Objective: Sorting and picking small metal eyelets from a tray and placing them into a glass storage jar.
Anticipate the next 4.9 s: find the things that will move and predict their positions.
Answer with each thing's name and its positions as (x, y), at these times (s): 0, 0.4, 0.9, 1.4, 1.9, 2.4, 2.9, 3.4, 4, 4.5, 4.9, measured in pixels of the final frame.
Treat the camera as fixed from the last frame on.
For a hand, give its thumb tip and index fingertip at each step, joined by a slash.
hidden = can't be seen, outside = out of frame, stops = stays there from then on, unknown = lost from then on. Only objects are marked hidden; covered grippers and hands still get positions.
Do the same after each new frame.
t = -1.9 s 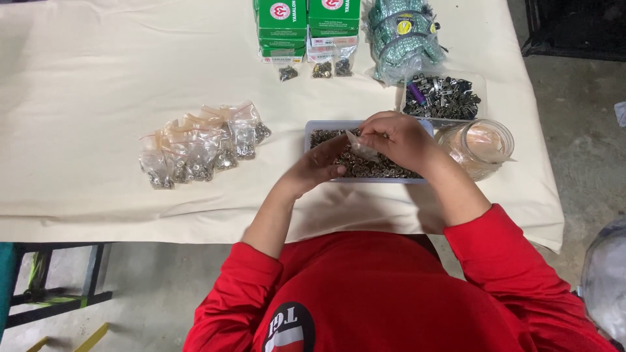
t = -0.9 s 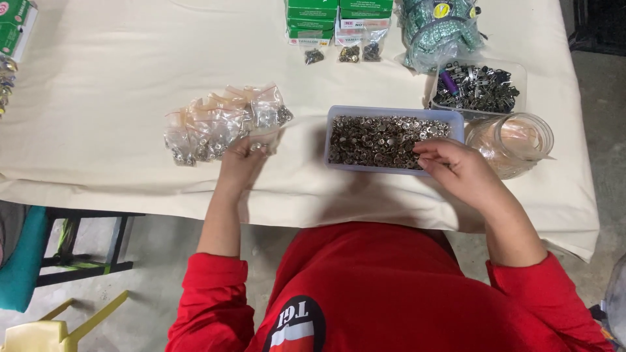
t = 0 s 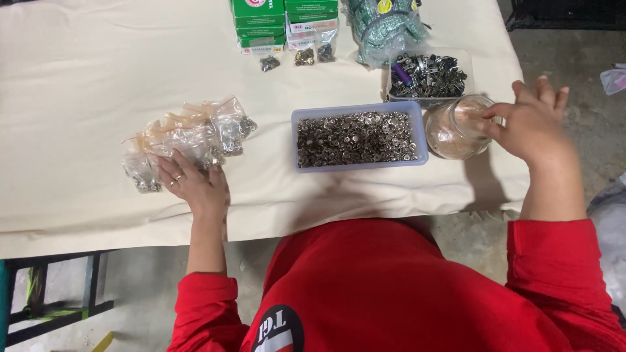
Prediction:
small clear zip bag: (476, 121) (475, 128) (349, 165) (345, 182) (344, 192) (350, 205) (344, 217) (338, 198) (314, 123) (326, 128) (328, 129)
left hand: (213, 167)/(171, 152) (245, 162)/(202, 142) (329, 168)/(356, 164) (339, 180)/(341, 174) (352, 197)/(355, 187) (362, 208)/(370, 193) (358, 232)/(367, 204) (346, 210)/(357, 192) (326, 126)/(313, 104) (337, 136)/(323, 113) (336, 138)/(323, 116)
right hand: (472, 121)/(482, 118) (484, 130)/(484, 130) (367, 182)/(359, 173) (360, 191)/(356, 176) (356, 197)/(347, 188) (354, 210)/(348, 209) (352, 211)/(368, 230) (373, 161)/(366, 162) (357, 148)/(359, 146) (356, 155)/(356, 132) (375, 130)/(374, 122)

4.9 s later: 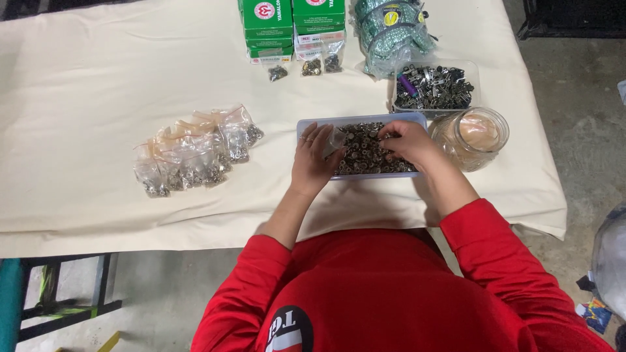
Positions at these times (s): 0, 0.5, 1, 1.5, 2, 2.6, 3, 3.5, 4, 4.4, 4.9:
left hand: (343, 149)/(330, 128) (345, 150)/(333, 129) (350, 156)/(342, 134) stops
right hand: (382, 143)/(381, 134) (391, 136)/(385, 127) (368, 139)/(362, 129) (372, 133)/(365, 124) (358, 136)/(351, 129) (363, 137)/(356, 128) (369, 134)/(361, 124) (356, 136)/(349, 130) (359, 137)/(351, 129) stops

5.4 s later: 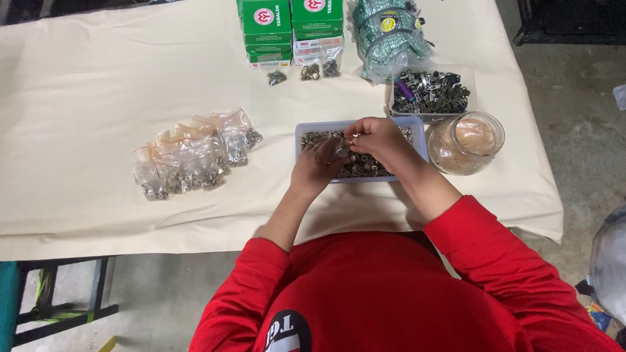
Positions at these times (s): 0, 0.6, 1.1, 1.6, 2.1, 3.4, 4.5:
right hand: (354, 140)/(346, 133) (356, 142)/(345, 134) (360, 145)/(348, 134) (359, 144)/(345, 133) (344, 121)/(334, 123) (370, 163)/(365, 148) (352, 142)/(347, 138)

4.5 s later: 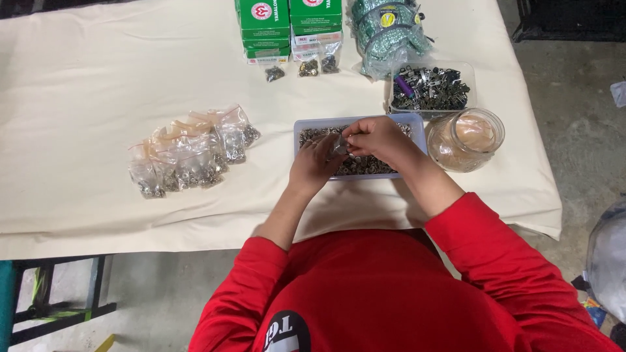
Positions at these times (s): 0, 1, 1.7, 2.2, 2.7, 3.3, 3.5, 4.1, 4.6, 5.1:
right hand: (351, 139)/(345, 134) (354, 142)/(344, 132) (353, 142)/(342, 131) (359, 133)/(353, 126) (367, 142)/(354, 139) (374, 142)/(373, 134) (373, 139)/(369, 131) (353, 139)/(346, 131) (350, 137)/(344, 131) (355, 141)/(339, 132)

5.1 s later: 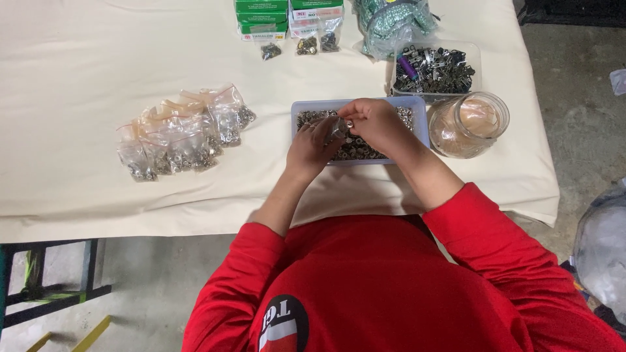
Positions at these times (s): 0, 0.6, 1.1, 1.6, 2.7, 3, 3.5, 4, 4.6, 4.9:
small clear zip bag: (337, 130) (336, 129) (341, 130) (340, 143) (225, 137) stops
small clear zip bag: hidden hidden hidden hidden hidden hidden hidden hidden (464, 118) (482, 122)
left hand: (343, 138)/(339, 114) (343, 142)/(339, 121) (359, 155)/(358, 148) (352, 167)/(353, 158) (274, 175)/(272, 130) (328, 309)/(394, 262) (389, 320)/(451, 294) (293, 172)/(354, 165) (239, 162)/(281, 152) (238, 241)/(270, 249)
right hand: (356, 124)/(340, 114) (350, 128)/(343, 125) (348, 111)/(339, 106) (346, 124)/(349, 124) (411, 204)/(393, 192) (412, 214)/(394, 203) (427, 223)/(411, 207) (490, 140)/(490, 132) (466, 123)/(469, 120) (499, 116)/(502, 118)

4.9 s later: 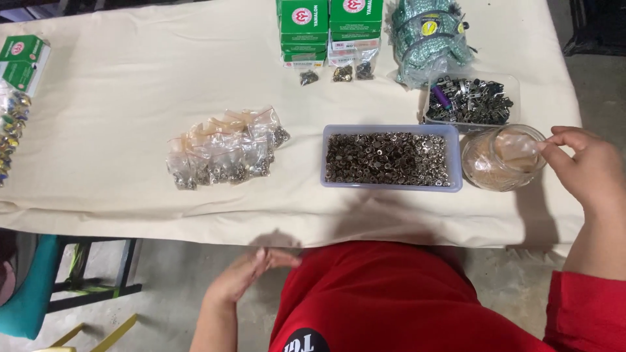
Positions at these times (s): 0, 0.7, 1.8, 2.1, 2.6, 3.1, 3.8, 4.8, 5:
small clear zip bag: (521, 151) (424, 159) (376, 205) (370, 194) (367, 197) (360, 198) (361, 204) (365, 146) (367, 148)
left hand: (263, 250)/(293, 261) (288, 257)/(310, 254) (383, 198)/(377, 198) (378, 203)/(372, 209) (360, 199)/(350, 207) (371, 225)/(375, 175) (367, 221)/(374, 197) (372, 152)/(365, 126) (374, 157)/(368, 130)
right hand: (541, 145)/(545, 147) (444, 146)/(434, 158) (368, 215)/(376, 192) (373, 209)/(376, 205) (381, 210)/(376, 209) (372, 213)/(365, 209) (378, 214)/(377, 209) (413, 163)/(410, 154) (399, 177)/(396, 155)

